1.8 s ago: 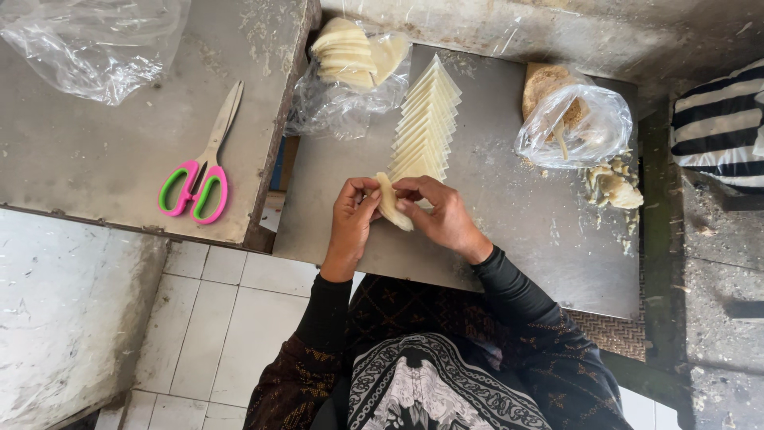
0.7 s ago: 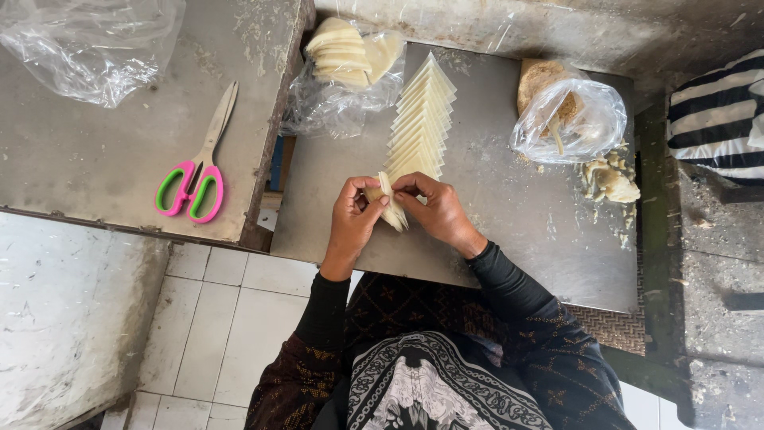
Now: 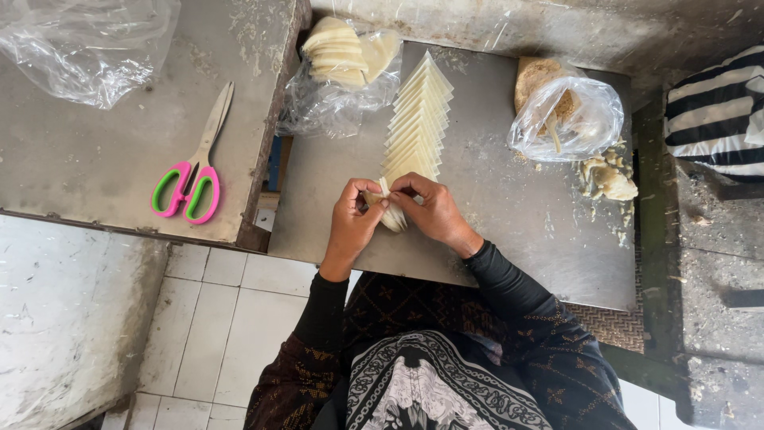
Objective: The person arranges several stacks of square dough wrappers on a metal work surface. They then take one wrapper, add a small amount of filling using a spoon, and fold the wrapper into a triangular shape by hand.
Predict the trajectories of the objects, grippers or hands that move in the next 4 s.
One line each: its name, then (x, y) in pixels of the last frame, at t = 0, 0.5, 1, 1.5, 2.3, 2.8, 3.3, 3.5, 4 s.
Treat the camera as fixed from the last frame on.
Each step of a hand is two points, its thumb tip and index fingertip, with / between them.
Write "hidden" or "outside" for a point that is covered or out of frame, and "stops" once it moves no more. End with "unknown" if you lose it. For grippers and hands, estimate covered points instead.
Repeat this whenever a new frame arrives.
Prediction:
small stack of dough wrappers: (390, 209) (387, 212) (384, 212) (385, 210) (381, 228) (382, 229) (381, 229) (381, 229) (412, 229)
thin triangular dough wrapper: hidden hidden hidden (397, 206) (408, 175) (408, 179) (407, 181) (407, 182) (408, 188)
left hand: (387, 202)/(379, 192) (384, 195)/(376, 191) (381, 194)/(372, 192) (385, 198)/(370, 190) (372, 221)/(356, 216) (370, 222)/(355, 218) (371, 221)/(356, 217) (371, 221)/(357, 216) (406, 228)/(401, 222)
right hand: (393, 197)/(392, 190) (393, 199)/(389, 195) (385, 211)/(388, 196) (395, 199)/(389, 190) (409, 201)/(403, 185) (406, 210)/(398, 194) (402, 213)/(396, 196) (400, 211)/(395, 195) (422, 244)/(426, 221)

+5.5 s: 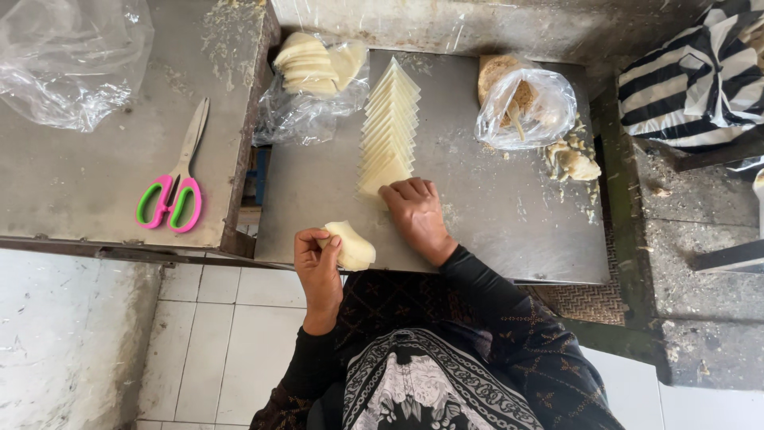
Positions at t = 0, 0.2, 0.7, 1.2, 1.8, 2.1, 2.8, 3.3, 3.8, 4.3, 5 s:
small stack of dough wrappers: (351, 246) (353, 246) (356, 247) (391, 244) (405, 250) (399, 249) (363, 252) (365, 250) (365, 251) (376, 247) (402, 238)
thin triangular dough wrapper: hidden hidden hidden hidden hidden (420, 227) (387, 188) (385, 191) (386, 194) (384, 197) (386, 201)
left hand: (336, 239)/(324, 235) (339, 240)/(328, 237) (342, 240)/(331, 237) (380, 234)/(374, 230) (407, 242)/(401, 232) (393, 242)/(382, 227) (355, 244)/(337, 229) (358, 243)/(342, 229) (359, 244)/(343, 229) (361, 242)/(350, 228) (406, 243)/(400, 225)
right hand: (393, 202)/(385, 190) (389, 211)/(380, 195) (384, 218)/(376, 203) (410, 228)/(406, 215) (419, 247)/(416, 230) (433, 223)/(428, 213) (387, 218)/(379, 202) (386, 222)/(379, 205) (384, 228)/(377, 209) (390, 222)/(383, 205) (411, 261)/(419, 234)

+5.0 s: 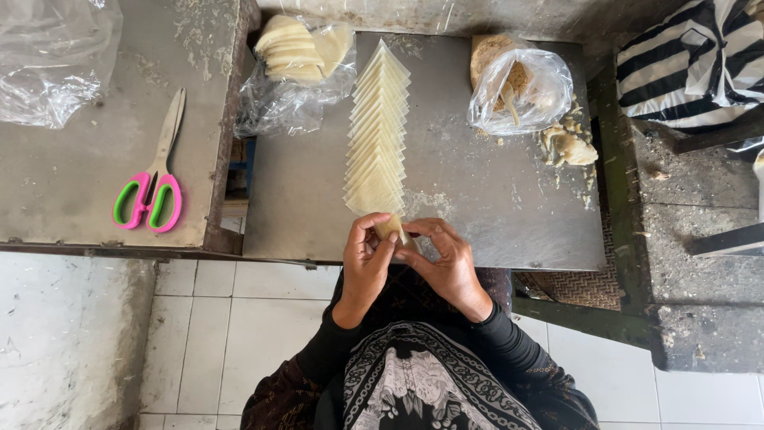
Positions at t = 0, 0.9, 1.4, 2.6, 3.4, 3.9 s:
small stack of dough wrappers: (390, 229) (368, 247) (363, 244) (392, 227) (387, 246) (349, 244)
thin triangular dough wrapper: hidden (405, 162) (376, 195) (374, 199) (374, 199) hidden
thin triangular dough wrapper: hidden hidden hidden hidden (405, 229) (376, 202)
left hand: (394, 235)/(388, 217) (357, 238)/(346, 223) (349, 238)/(338, 224) (394, 239)/(384, 212) (385, 245)/(372, 223) (341, 242)/(322, 226)
right hand: (399, 253)/(407, 225) (408, 187)/(406, 179) (376, 228)/(369, 210) (402, 247)/(408, 223) (411, 230)/(411, 218) (393, 207)/(385, 192)

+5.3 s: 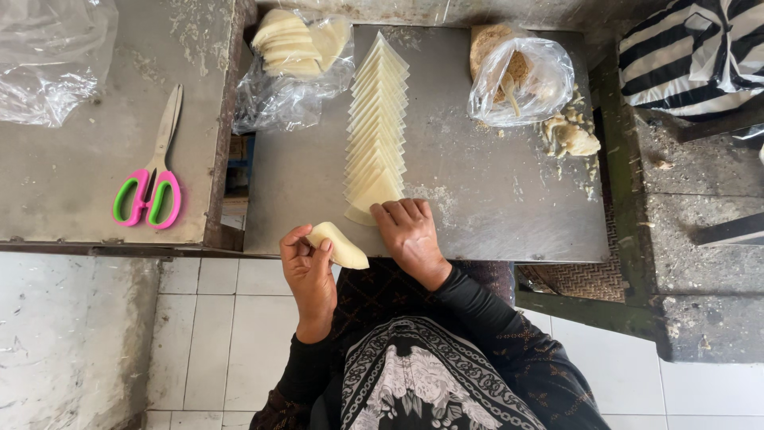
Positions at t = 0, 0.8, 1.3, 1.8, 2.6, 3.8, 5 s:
small stack of dough wrappers: (339, 245) (344, 245) (377, 234) (385, 231) (348, 249) (351, 254) (392, 241)
thin triangular dough wrapper: hidden hidden hidden hidden (416, 180) (374, 211) (374, 212)
left hand: (327, 242)/(309, 228) (331, 243)/(315, 228) (360, 233)/(358, 214) (393, 239)/(385, 218) (342, 245)/(325, 228) (344, 249)/(328, 233) (392, 244)/(383, 221)
right hand: (383, 222)/(376, 204) (375, 234)/(366, 216) (399, 232)/(397, 213) (395, 256)/(399, 227) (417, 186)/(418, 177) (368, 249)/(361, 229) (421, 229)/(414, 221)

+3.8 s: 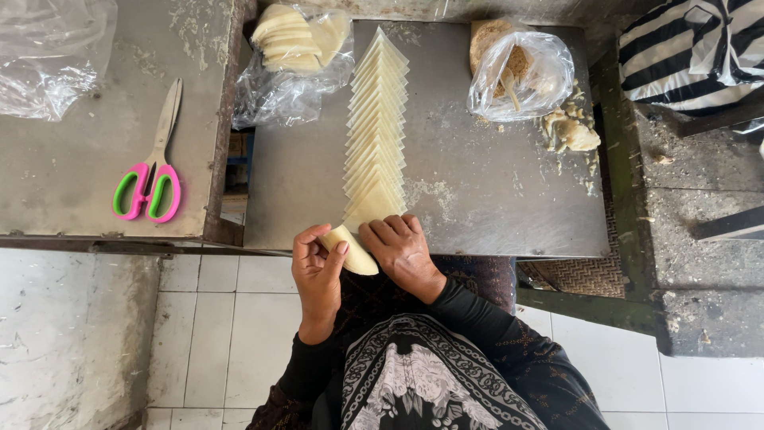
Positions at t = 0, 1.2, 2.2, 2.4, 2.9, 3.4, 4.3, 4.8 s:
small stack of dough wrappers: (351, 250) (393, 237) (312, 242) (317, 238) (314, 244) (319, 243) (386, 234) (392, 242)
thin triangular dough wrapper: hidden (412, 225) (452, 196) (438, 179) (375, 210) (373, 215) (379, 220) (379, 220)
left hand: (345, 245)/(329, 228) (393, 240)/(383, 216) (302, 238)/(287, 224) (302, 238)/(287, 224) (303, 241)/(289, 227) (306, 242)/(294, 228) (393, 246)/(380, 218) (396, 248)/(383, 222)
right hand: (369, 245)/(362, 225) (422, 226)/(414, 217) (465, 185)/(457, 177) (443, 187)/(444, 181) (386, 237)/(375, 216) (375, 246)/(366, 224) (401, 253)/(404, 235) (415, 241)/(414, 235)

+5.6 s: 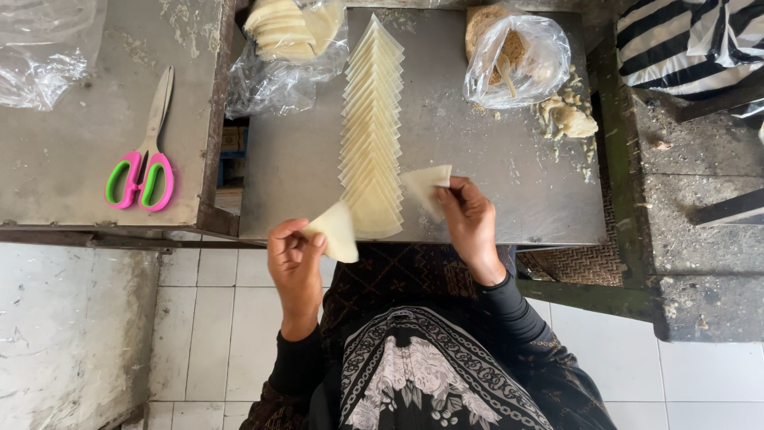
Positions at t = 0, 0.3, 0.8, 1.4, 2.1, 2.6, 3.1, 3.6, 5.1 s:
small stack of dough wrappers: (334, 231) (311, 238) (314, 237) (314, 240) (322, 239) (376, 234) (380, 245) (318, 245) (342, 239)
thin triangular dough wrapper: (426, 186) (402, 189) (382, 199) (370, 214) (369, 217) (372, 214) (372, 214) (372, 214) hidden
thin triangular dough wrapper: hidden hidden hidden hidden hidden hidden (401, 243) (416, 184) (373, 226)
left hand: (321, 238)/(304, 224) (299, 238)/(280, 225) (304, 239)/(285, 224) (303, 240)/(286, 226) (312, 240)/(298, 225) (371, 245)/(364, 220) (376, 249)/(366, 229) (300, 241)/(292, 233) (328, 245)/(321, 228)
right hand: (442, 193)/(436, 184) (415, 194)/(417, 184) (395, 200)/(393, 194) (374, 247)/(363, 227) (364, 254)/(361, 233) (385, 258)/(387, 234) (409, 231)/(402, 226) (415, 203)/(417, 198) (385, 237)/(380, 220)

